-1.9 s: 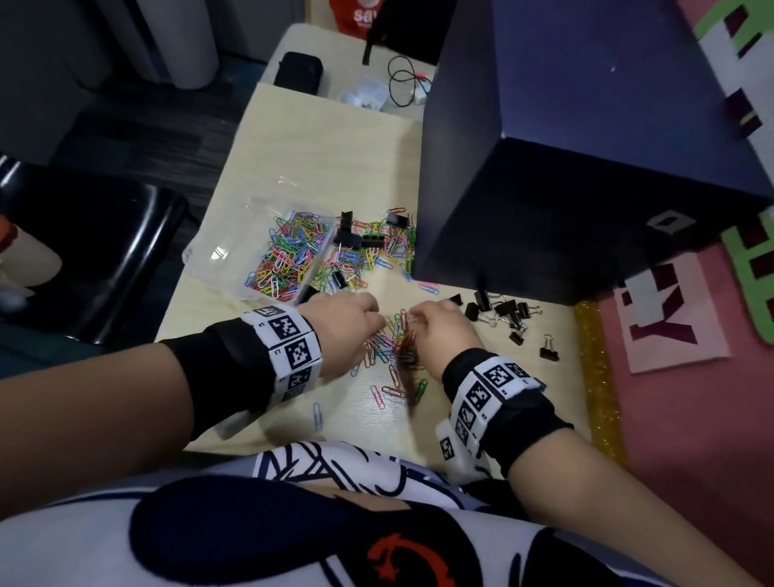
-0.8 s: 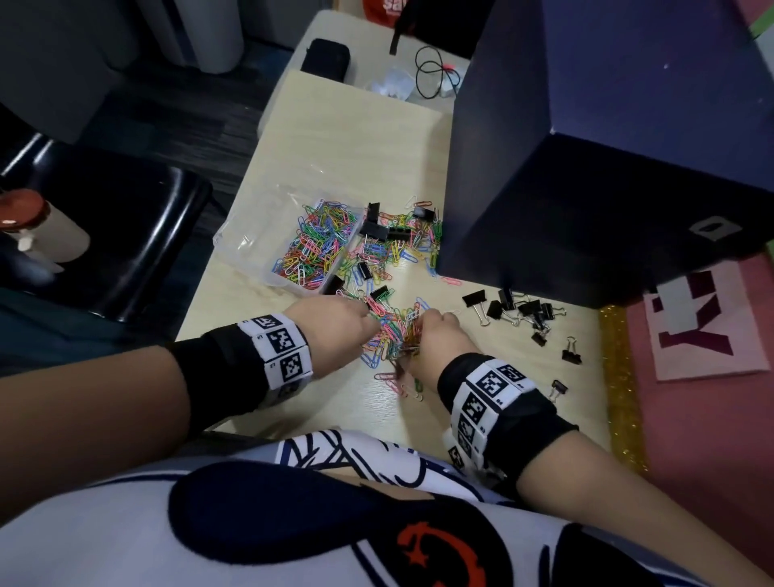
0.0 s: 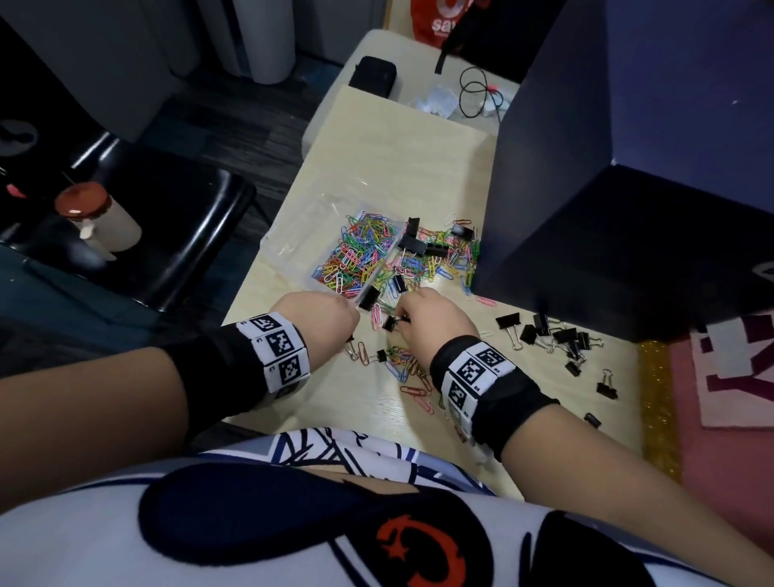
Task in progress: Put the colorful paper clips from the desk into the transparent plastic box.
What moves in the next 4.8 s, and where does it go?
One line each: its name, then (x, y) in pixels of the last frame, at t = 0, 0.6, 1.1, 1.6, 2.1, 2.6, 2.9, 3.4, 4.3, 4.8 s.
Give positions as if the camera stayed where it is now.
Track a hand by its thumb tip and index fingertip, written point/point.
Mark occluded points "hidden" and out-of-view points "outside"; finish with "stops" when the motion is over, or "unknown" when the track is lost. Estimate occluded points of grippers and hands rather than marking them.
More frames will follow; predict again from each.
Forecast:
black binder clip: (391, 323) (530, 320) hidden hidden hidden hidden hidden hidden hidden hidden
black binder clip: hidden (415, 302) (415, 307) (420, 317) (415, 305) (429, 307) (448, 313) hidden hidden hidden
left hand: (335, 330)/(340, 317) (363, 328)/(377, 317) (352, 346)/(373, 335) (363, 338)/(379, 324) (358, 342)/(358, 333) (362, 337)/(369, 331) (361, 339)/(371, 333) (368, 338)/(379, 330) (449, 329)/(465, 320) (398, 334)/(421, 322)
right hand: (409, 318)/(399, 311) (524, 323)/(510, 301) (417, 308)/(413, 295) (423, 310)/(422, 305) (412, 309)/(413, 292) (418, 315)/(420, 296) (431, 324)/(434, 300) (451, 318)/(452, 313) (525, 356)/(513, 342) (496, 342)/(482, 322)

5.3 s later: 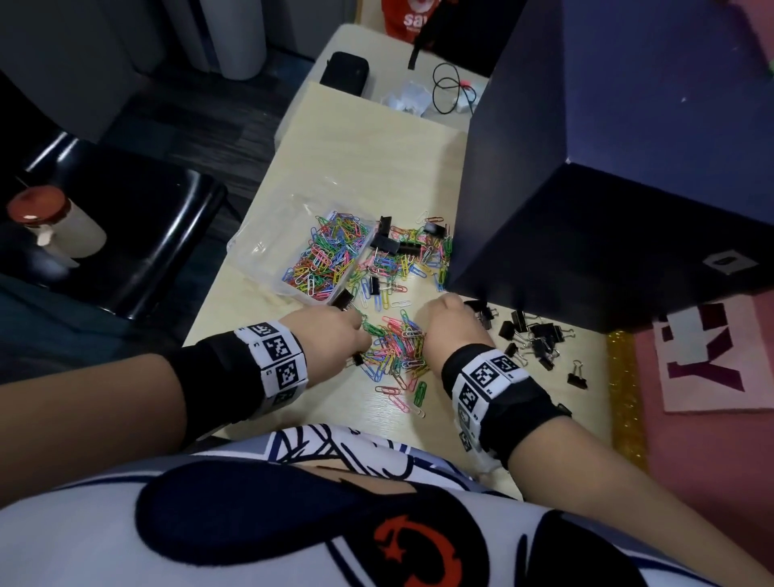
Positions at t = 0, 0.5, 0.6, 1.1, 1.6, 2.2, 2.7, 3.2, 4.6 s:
transparent plastic box: (312, 248) (312, 248) (312, 248) (312, 248) (312, 248) (312, 248) (316, 241) (332, 239) (341, 231)
small black binder clip: (358, 358) (356, 360) (357, 360) (411, 328) hidden hidden hidden hidden hidden
black binder clip: (342, 299) (347, 296) (347, 296) (368, 306) (390, 317) (474, 309) hidden hidden hidden
black binder clip: (374, 286) (374, 286) (374, 286) (374, 286) (374, 286) (374, 286) (375, 299) (381, 315) hidden
left hand: (340, 348)/(361, 343) (309, 328)/(337, 290) (310, 328)/(334, 299) (320, 333)/(323, 329) (384, 312)/(379, 304) (332, 346)/(342, 341) (333, 309)/(329, 290) (313, 289)/(315, 284) (369, 348)/(382, 312)
right hand: (441, 333)/(431, 306) (358, 362)/(349, 345) (361, 361)/(353, 344) (407, 333)/(407, 318) (430, 323)/(430, 319) (471, 317)/(475, 298) (389, 306)/(373, 289) (382, 314)/(382, 303) (434, 351)/(399, 307)

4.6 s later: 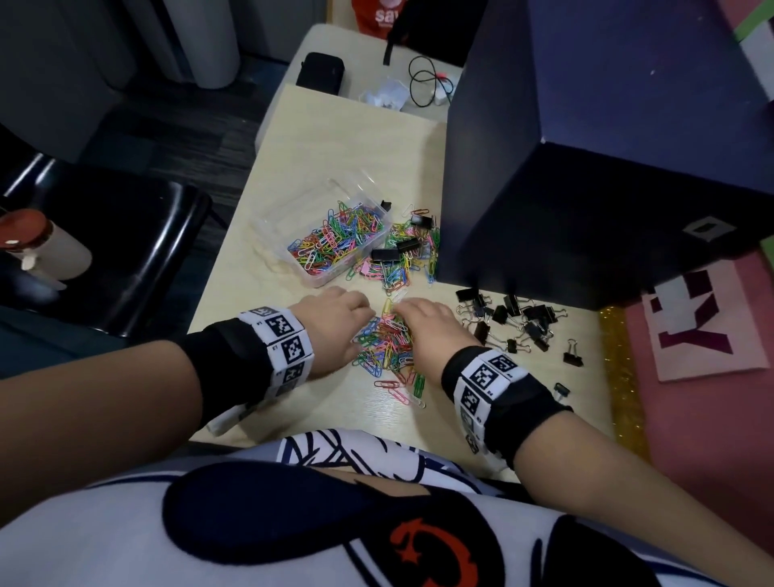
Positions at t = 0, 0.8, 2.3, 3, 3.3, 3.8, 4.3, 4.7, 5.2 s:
transparent plastic box: (329, 230) (329, 230) (326, 245) (331, 253) (331, 251) (334, 267) (334, 274) stops
bunch of colorful paper clips: (387, 345) (375, 327) (351, 252) (354, 264) hidden hidden hidden hidden hidden
black binder clip: (385, 255) (385, 255) hidden hidden hidden hidden hidden hidden (388, 275)
left hand: (365, 343)/(375, 307) (360, 327)/(360, 311) (345, 310)/(353, 264) (344, 303)/(339, 259) (333, 324)/(340, 291) (296, 232)/(296, 225) (280, 260)/(277, 250) (286, 268)/(279, 256) (320, 273)/(315, 253)
right hand: (430, 341)/(392, 301) (396, 330)/(388, 318) (368, 265)/(347, 249) (383, 264)/(365, 252) (382, 280)/(361, 266) (389, 305)/(358, 282) (385, 308)/(361, 287) (386, 307)/(356, 288) (413, 298)/(404, 281)

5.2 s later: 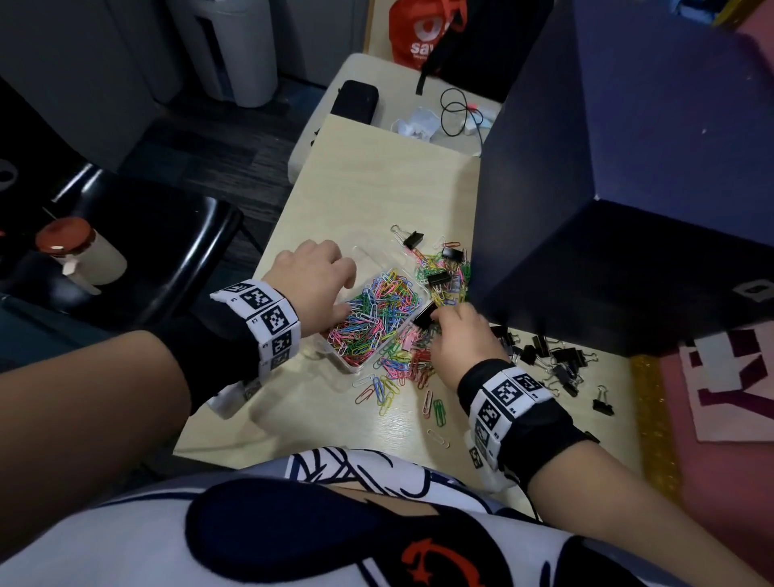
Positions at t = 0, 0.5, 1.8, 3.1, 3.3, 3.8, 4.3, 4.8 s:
transparent plastic box: (368, 305) (351, 278) (353, 272) stops
black binder clip: (426, 316) (424, 335) hidden hidden hidden hidden hidden hidden
left hand: (353, 303)/(348, 283) (319, 254)/(311, 258) (397, 346)/(407, 333) (366, 302)/(360, 298) (369, 285)/(366, 289) (407, 347)/(404, 325) (388, 351)/(384, 329) (373, 339)/(377, 322)
right hand: (442, 333)/(433, 314) (415, 337)/(420, 322) (455, 369)/(441, 351) (404, 365)/(398, 348) (417, 355)/(417, 346) (509, 352)/(518, 332) (471, 366)/(445, 333) (444, 425)/(449, 399)

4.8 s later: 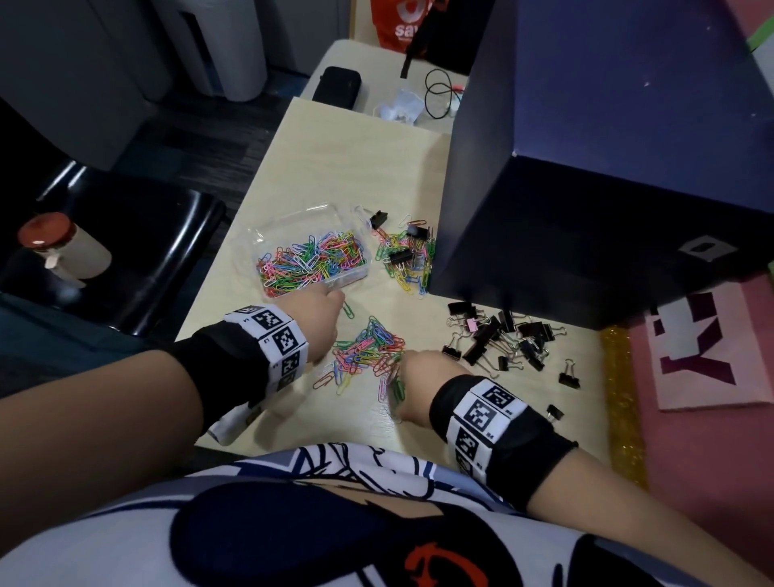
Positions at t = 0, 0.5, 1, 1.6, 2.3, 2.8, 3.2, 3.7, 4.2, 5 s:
transparent plastic box: (308, 254) (308, 254) (306, 252) (288, 236) (296, 233) stops
cluster of colorful paper clips: (408, 255) (408, 255) (408, 255) (408, 255) (411, 267) (412, 280) (419, 279) (414, 282) (407, 323) (383, 339)
black binder clip: (400, 257) (400, 257) (400, 257) (392, 284) (475, 321) (483, 326) hidden hidden hidden hidden
black binder clip: (417, 232) (417, 232) (417, 232) (417, 232) (417, 232) (417, 232) (417, 232) hidden hidden (366, 292)
left hand: (330, 317)/(337, 301) (339, 316)/(349, 302) (294, 284)/(292, 286) (273, 272)/(273, 273) (375, 280)/(380, 259) (400, 314)/(411, 279) (415, 290)/(412, 274) (415, 268)/(436, 239) (378, 302)/(402, 292) (362, 295)/(377, 275)
right hand: (401, 400)/(408, 375) (403, 377)/(405, 357) (385, 314)/(391, 304) (396, 287)/(399, 276) (470, 322)/(472, 312) (480, 325)/(481, 313) (431, 323)/(428, 311) (430, 334)/(424, 325) (430, 316)/(415, 296) (399, 325)/(392, 308)

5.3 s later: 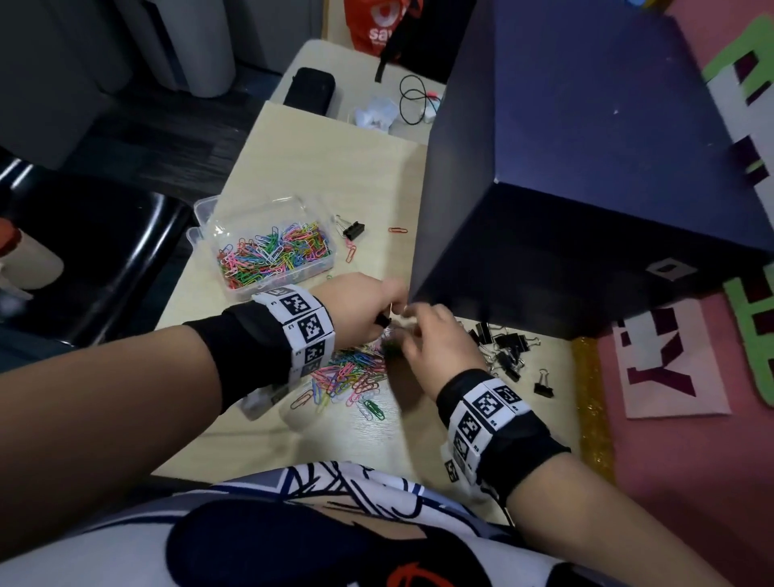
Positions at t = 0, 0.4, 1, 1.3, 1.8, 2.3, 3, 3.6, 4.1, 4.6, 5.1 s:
transparent plastic box: (271, 247) (271, 247) (271, 247) (271, 247) (271, 247) (271, 247) (271, 247) (272, 239) (295, 255) (308, 255) (308, 255)
black binder clip: (383, 320) (454, 329) hidden hidden hidden hidden hidden hidden hidden hidden hidden
black binder clip: (353, 230) (353, 230) (353, 230) (353, 230) (353, 230) (353, 230) (349, 234) (374, 327) (365, 325) (380, 344) (368, 339)
left hand: (382, 321)/(397, 302) (367, 333)/(365, 313) (344, 338)/(344, 317) (310, 314)/(318, 285) (297, 337)/(314, 307) (272, 351)/(290, 314) (269, 353)/(286, 328) (275, 300)/(278, 276) (279, 314)/(296, 282) (329, 333)/(346, 298) (334, 347)/(351, 315)
right hand: (398, 328)/(405, 316) (456, 329)/(459, 328) (372, 299)/(367, 283) (351, 273)/(342, 252) (352, 278)/(345, 272) (362, 262)/(369, 254) (355, 268)/(335, 238) (390, 361)/(353, 327) (369, 332)/(364, 332) (370, 351)/(378, 334) (370, 348)/(368, 331)

